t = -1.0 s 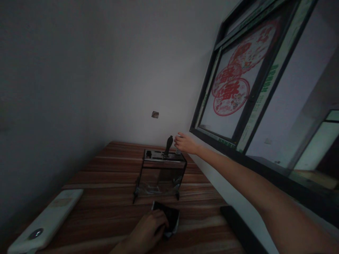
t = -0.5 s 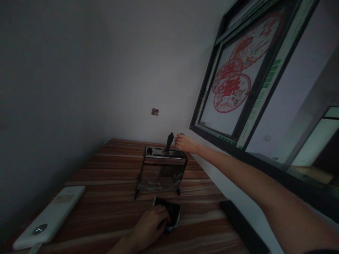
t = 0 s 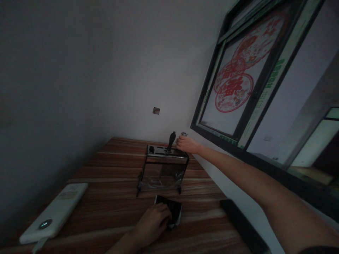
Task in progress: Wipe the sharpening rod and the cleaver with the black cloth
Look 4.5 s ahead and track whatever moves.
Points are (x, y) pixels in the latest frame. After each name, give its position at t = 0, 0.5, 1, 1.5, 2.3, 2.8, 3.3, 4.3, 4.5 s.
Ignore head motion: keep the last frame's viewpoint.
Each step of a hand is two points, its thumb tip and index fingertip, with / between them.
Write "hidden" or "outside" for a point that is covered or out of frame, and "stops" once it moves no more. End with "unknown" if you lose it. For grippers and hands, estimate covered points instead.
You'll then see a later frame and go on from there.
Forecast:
steel cleaver: (173, 162) (178, 144) (197, 128) (218, 143) (196, 204) (176, 202) (158, 202) (157, 207) (156, 207)
black cloth: (169, 210) (169, 209) (169, 210) (170, 211) (162, 205) (151, 206) (172, 217) (171, 227) (171, 226)
left hand: (165, 220)/(172, 222) (164, 220)/(172, 222) (165, 219)/(172, 222) (166, 220)/(172, 223) (160, 221)/(169, 215) (150, 215)/(154, 209) (173, 236)/(183, 218) (174, 252)/(185, 228) (175, 251)/(186, 227)
right hand: (179, 146)/(179, 147) (185, 134)/(184, 136) (214, 117)/(210, 119) (235, 169)/(234, 164) (206, 236)/(197, 242) (192, 229)/(186, 237) (181, 231)/(177, 244) (175, 249)/(178, 249) (175, 250)/(177, 248)

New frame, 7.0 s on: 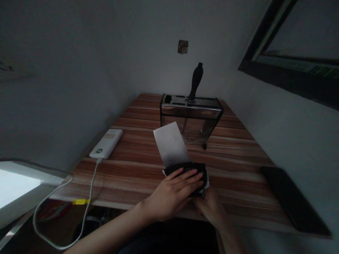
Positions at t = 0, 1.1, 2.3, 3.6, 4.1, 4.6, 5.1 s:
steel cleaver: hidden (175, 149) (183, 160) (186, 152) (179, 140) (183, 157) (183, 157)
black cloth: (186, 177) (183, 164) (176, 135) (192, 175) (185, 157) (175, 127) (174, 127)
left hand: (191, 197)/(203, 185) (187, 183)/(200, 169) (181, 151)/(191, 140) (193, 194)/(208, 188) (186, 173)/(199, 165) (180, 140)/(189, 131) (180, 142)/(188, 131)

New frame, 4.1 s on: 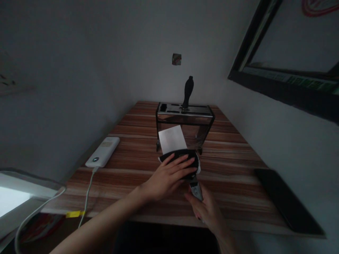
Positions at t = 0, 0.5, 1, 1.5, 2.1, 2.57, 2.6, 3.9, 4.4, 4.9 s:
steel cleaver: (175, 146) (179, 162) (179, 162) (177, 142) (184, 157) (181, 150) (181, 150) (183, 165) (181, 154) (183, 157)
black cloth: (181, 162) (171, 133) (170, 133) (180, 159) (189, 181) (186, 169) (185, 168) (173, 141) (187, 175) (189, 180)
left hand: (182, 178)/(195, 169) (175, 146)/(184, 137) (175, 147)/(182, 137) (183, 174)/(195, 166) (193, 201)/(206, 190) (189, 189)/(203, 177) (189, 187)/(202, 176) (179, 155)/(188, 144) (191, 194)/(204, 182) (193, 200)/(207, 188)
right hand: (186, 193)/(188, 193) (186, 193)/(188, 194) (185, 193)/(188, 194) (188, 191)/(190, 193) (195, 202)/(195, 201) (190, 191)/(191, 193) (189, 191)/(191, 192) (186, 194)/(188, 194) (189, 195)/(192, 195) (194, 202)/(194, 198)

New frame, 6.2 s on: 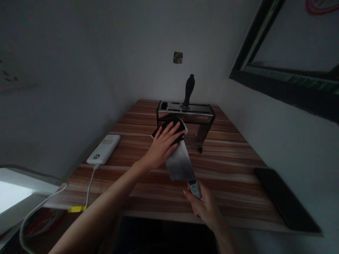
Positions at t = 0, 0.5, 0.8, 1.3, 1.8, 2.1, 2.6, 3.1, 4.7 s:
steel cleaver: (180, 160) (180, 161) (185, 169) (179, 157) (180, 156) (178, 151) (185, 165) (180, 160) (178, 156)
black cloth: (171, 130) (170, 131) (176, 148) (186, 180) (187, 179) (183, 171) (175, 144) hidden (184, 180)
left hand: (177, 144)/(185, 132) (177, 147)/(184, 134) (180, 164)/(191, 154) (187, 200)/(203, 191) (188, 199)/(203, 189) (186, 190)/(200, 180) (179, 160)/(189, 149) unknown
right hand: (185, 191)/(188, 191) (185, 190)/(188, 191) (186, 190)/(188, 190) (190, 199)/(190, 193) (191, 199)/(190, 193) (187, 192)/(188, 189) (186, 190)/(188, 191) (186, 191)/(188, 192) (190, 199)/(188, 188)

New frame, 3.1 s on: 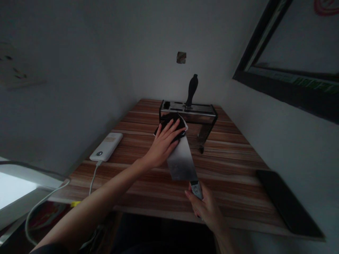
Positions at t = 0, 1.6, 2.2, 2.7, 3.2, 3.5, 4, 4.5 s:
steel cleaver: (181, 159) (179, 156) (172, 135) (178, 160) (180, 162) (172, 135) (177, 156) (177, 156)
black cloth: hidden (185, 179) (175, 151) (167, 128) (170, 136) (175, 150) (183, 180) (184, 179)
right hand: (187, 190)/(189, 192) (191, 198)/(189, 188) (185, 191)/(187, 190) (185, 191)/(187, 191) (185, 191)/(187, 191) (185, 190)/(188, 191) (188, 199)/(187, 189) (188, 198)/(187, 189)

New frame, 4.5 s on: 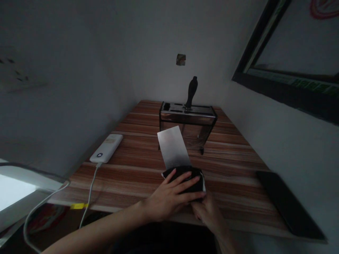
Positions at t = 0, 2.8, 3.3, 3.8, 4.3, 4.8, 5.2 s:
steel cleaver: (177, 157) (179, 157) (177, 149) (181, 164) (179, 161) (174, 136) (179, 157)
black cloth: (184, 181) (186, 181) (184, 169) (172, 139) (168, 130) (177, 152) (187, 181)
left hand: (184, 201)/(203, 194) (187, 202)/(203, 193) (187, 189)/(201, 177) (178, 154)/(187, 143) (175, 142)/(182, 129) (180, 168)/(193, 158) (185, 202)/(205, 195)
right hand: (189, 200)/(188, 190) (190, 201)/(188, 192) (187, 192)/(187, 188) (186, 192)/(188, 192) (186, 192)/(188, 193) (186, 192)/(188, 191) (191, 201)/(191, 192)

